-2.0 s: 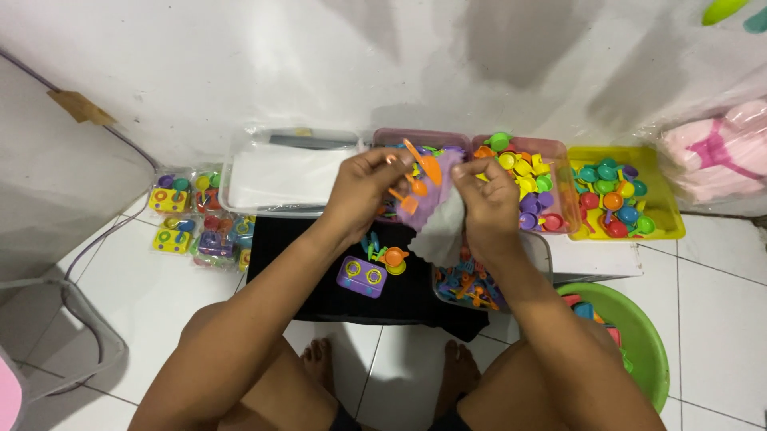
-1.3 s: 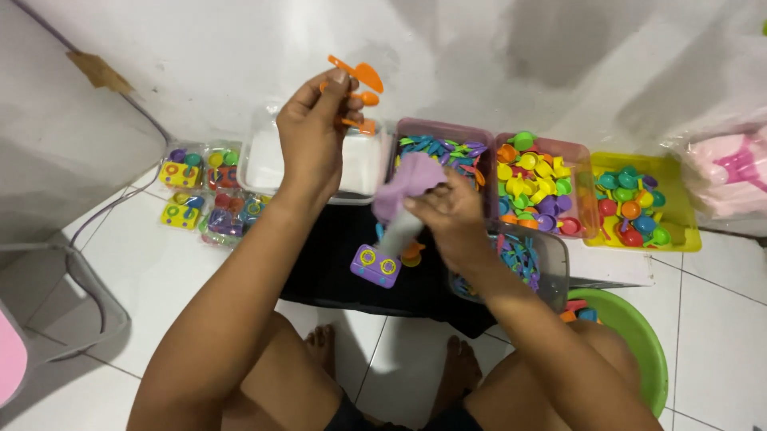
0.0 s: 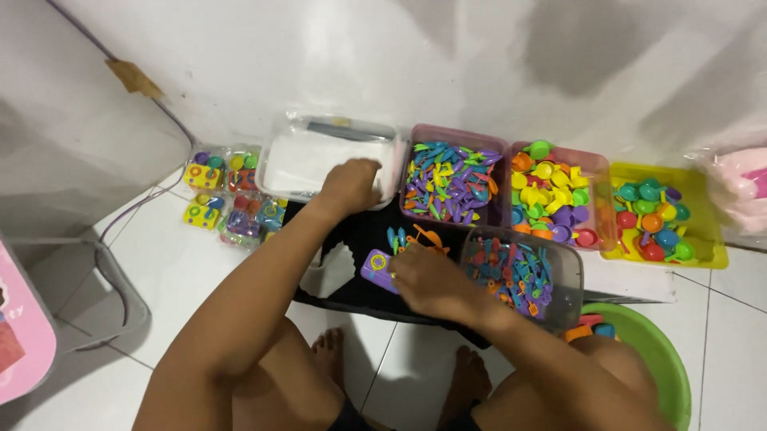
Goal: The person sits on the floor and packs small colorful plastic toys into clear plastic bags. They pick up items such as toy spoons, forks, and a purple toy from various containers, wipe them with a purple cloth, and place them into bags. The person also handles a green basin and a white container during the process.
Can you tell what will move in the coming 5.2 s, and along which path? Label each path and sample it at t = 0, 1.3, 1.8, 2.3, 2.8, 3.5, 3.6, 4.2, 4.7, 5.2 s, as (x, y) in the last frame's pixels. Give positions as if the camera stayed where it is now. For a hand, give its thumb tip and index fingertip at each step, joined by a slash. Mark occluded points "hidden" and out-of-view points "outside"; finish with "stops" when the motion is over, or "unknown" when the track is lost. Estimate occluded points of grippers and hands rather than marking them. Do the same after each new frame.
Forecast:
purple toy stove: (381, 269) (439, 238) (482, 227) (466, 244) (484, 248) (542, 148) (535, 156) (507, 176) (496, 174) (513, 157)
clear zip bag: hidden (385, 157) (434, 204) (458, 185) (443, 225) (466, 221) (467, 222) (459, 231) (456, 226) (459, 224)
left hand: (375, 193)/(375, 171) (396, 162)/(399, 160) (422, 174)/(446, 168) (457, 174)/(450, 169) (466, 181)/(445, 168) (467, 207)/(468, 171) (470, 211)/(472, 175) (474, 212)/(475, 182) (469, 206)/(468, 177) (465, 200)/(462, 193)
right hand: (396, 281)/(394, 275) (437, 199)/(434, 189) (478, 177)/(480, 177) (442, 206)/(468, 185) (473, 197)/(476, 195) (570, 142)/(579, 131) (559, 147)/(570, 134) (501, 192)/(533, 170) (494, 191)/(527, 170) (524, 157)/(550, 147)

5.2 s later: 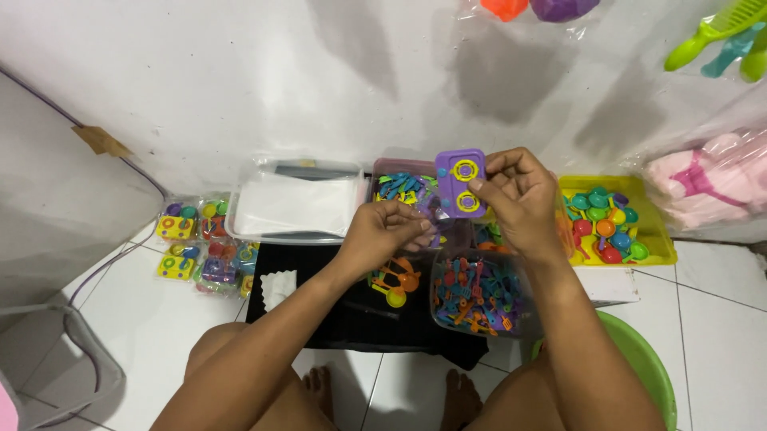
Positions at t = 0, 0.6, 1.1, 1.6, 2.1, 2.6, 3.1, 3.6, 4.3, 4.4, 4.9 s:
purple toy stove: (461, 183) (457, 205) (450, 206) (445, 217) (433, 207) (428, 227) (428, 227) (422, 220) (423, 224) stops
clear zip bag: (422, 249) (424, 248) (424, 250) (423, 249) (421, 239) (414, 245) (411, 242) (419, 218) (423, 206) stops
left hand: (424, 226)/(422, 219) (424, 219)/(421, 215) (423, 214)/(424, 209) (424, 210)/(424, 203) (409, 195)/(411, 180) (410, 197)/(415, 194) (417, 200)/(418, 186) (409, 187)/(411, 198) (406, 186)/(414, 182) (407, 192)/(410, 180) (411, 200)/(406, 192)
right hand: (470, 183)/(492, 172) (466, 200)/(473, 181) (450, 211)/(453, 184) (447, 204)/(447, 196) (450, 202)/(457, 181) (447, 209)/(445, 210) (440, 217)/(443, 215) (448, 208)/(453, 203) (444, 201)/(448, 197) (444, 203)/(450, 199) (437, 203)/(455, 177)

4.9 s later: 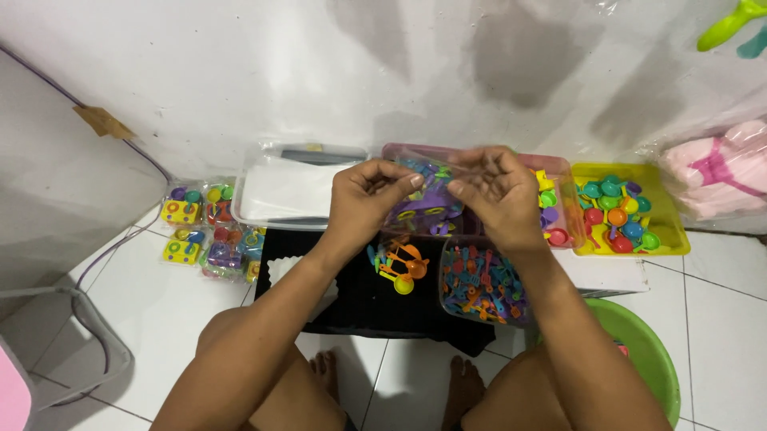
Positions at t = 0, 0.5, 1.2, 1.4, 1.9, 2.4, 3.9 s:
purple toy stove: (424, 210) (415, 220) (367, 199) (365, 206) (366, 204) (392, 210) (414, 220)
clear zip bag: (427, 189) (431, 175) (390, 137) (388, 138) (387, 136) (400, 143) (451, 141)
small green toy pieces: (379, 262) (379, 262) (379, 262) (378, 259) (375, 250) (449, 204) (471, 200)
left hand: (417, 181)/(412, 173) (444, 200)/(438, 170) (354, 149)/(355, 141) (351, 149)/(351, 140) (344, 153)/(355, 142) (358, 152)/(369, 144) (401, 188)/(413, 187)
right hand: (444, 185)/(463, 158) (429, 193)/(432, 169) (393, 244)/(391, 242) (376, 261)/(371, 260) (386, 254)/(382, 247) (426, 207)/(427, 191) (436, 201)/(443, 189)

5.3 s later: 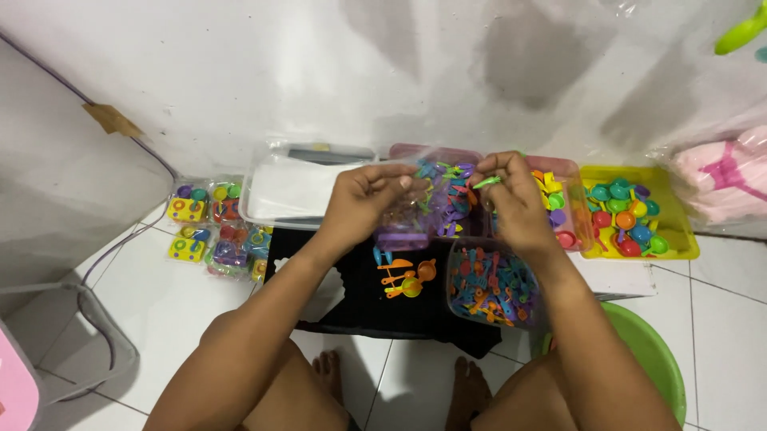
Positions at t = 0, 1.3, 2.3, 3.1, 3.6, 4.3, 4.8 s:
purple toy stove: (403, 236) (412, 248) (406, 259) (406, 247) (417, 230) (429, 253) (428, 246)
clear zip bag: (413, 195) (426, 215) (424, 220) (425, 210) (429, 197) (448, 191) (454, 180)
small green toy pieces: (485, 182) (441, 183) (431, 190) (440, 193) (433, 191) (450, 183) (445, 192)
left hand: (406, 181)/(410, 165) (421, 190)/(438, 185) (419, 183)/(432, 179) (419, 184)/(434, 176) (412, 168)/(432, 156) (425, 238)/(441, 223) (426, 232)/(441, 215)
right hand: (485, 186)/(481, 168) (444, 191)/(443, 170) (435, 193)/(434, 181) (447, 184)/(445, 179) (444, 196)/(447, 164) (465, 156)/(458, 155) (447, 183)/(449, 162)

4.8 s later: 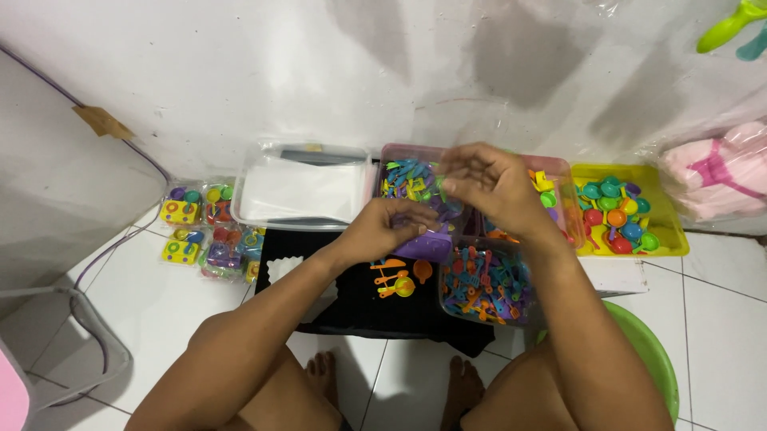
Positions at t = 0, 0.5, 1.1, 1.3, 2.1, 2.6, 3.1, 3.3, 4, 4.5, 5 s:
purple toy stove: (424, 245) (429, 239) (430, 231) (428, 223) (424, 216) (416, 207) (417, 215) (417, 215) (423, 223) (374, 209) (365, 215)
clear zip bag: (449, 180) (440, 172) (421, 154) (412, 142) (418, 139) (447, 131) (459, 148) (465, 150) (448, 160) (411, 150) (401, 143)
small green toy pieces: (441, 192) (435, 226) (430, 212) (428, 199) (427, 195) (422, 196) (423, 209) (424, 210) (429, 230) (403, 224) (376, 218)
left hand: (422, 232)/(437, 215) (421, 235)/(433, 217) (418, 221)/(418, 209) (416, 210)/(414, 201) (409, 192)/(415, 194) (402, 210)/(413, 185) (403, 209)/(411, 189) (401, 210)/(409, 191) (417, 209)/(419, 189) (378, 168)/(384, 160) (361, 165)/(369, 155)
right hand: (443, 182)/(445, 162) (445, 178)/(443, 170) (436, 221)/(433, 192) (440, 224)/(436, 196) (434, 218)/(435, 190) (431, 206)/(430, 182) (428, 209)/(429, 198) (427, 205)/(426, 196) (431, 192)/(431, 187) (391, 255)/(386, 251) (375, 255)/(369, 256)

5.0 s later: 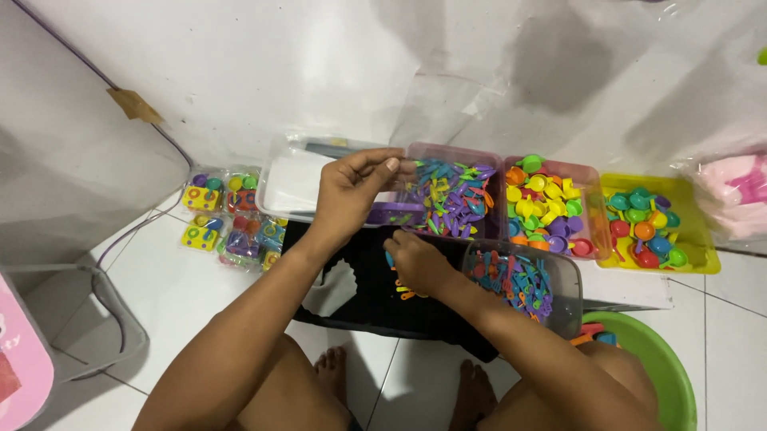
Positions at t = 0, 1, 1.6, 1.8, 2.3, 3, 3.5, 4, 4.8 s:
purple toy stove: (394, 213) (430, 229) (441, 244) (440, 239) (452, 226) (457, 241) (462, 228) (461, 221) (465, 218)
clear zip bag: (437, 141) (462, 193) (462, 190) (467, 178) (471, 176) (482, 170) (499, 150) (477, 139) (493, 132)
small green toy pieces: (405, 217) hidden (441, 246) (446, 245) (462, 235) (463, 246) (466, 234) (464, 228) (470, 226)
small blue toy pieces: (391, 256) (504, 150) (467, 181) (464, 172) (469, 172) (462, 195) (474, 203) (467, 190) (470, 205)
left hand: (395, 161)/(402, 152) (433, 196)/(444, 187) (434, 189)/(448, 181) (432, 180)/(445, 174) (447, 228)/(455, 197) (452, 222)/(464, 202) (447, 229)/(459, 206) (450, 219)/(462, 199) (449, 220)/(459, 192)
right hand: (396, 253)/(390, 253) (505, 167)/(509, 162) (483, 167)/(491, 132) (494, 165)/(540, 104) (485, 154)/(478, 150) (469, 188)/(470, 170) (480, 173)/(479, 164) (473, 186)/(475, 178) (470, 184)/(475, 176)

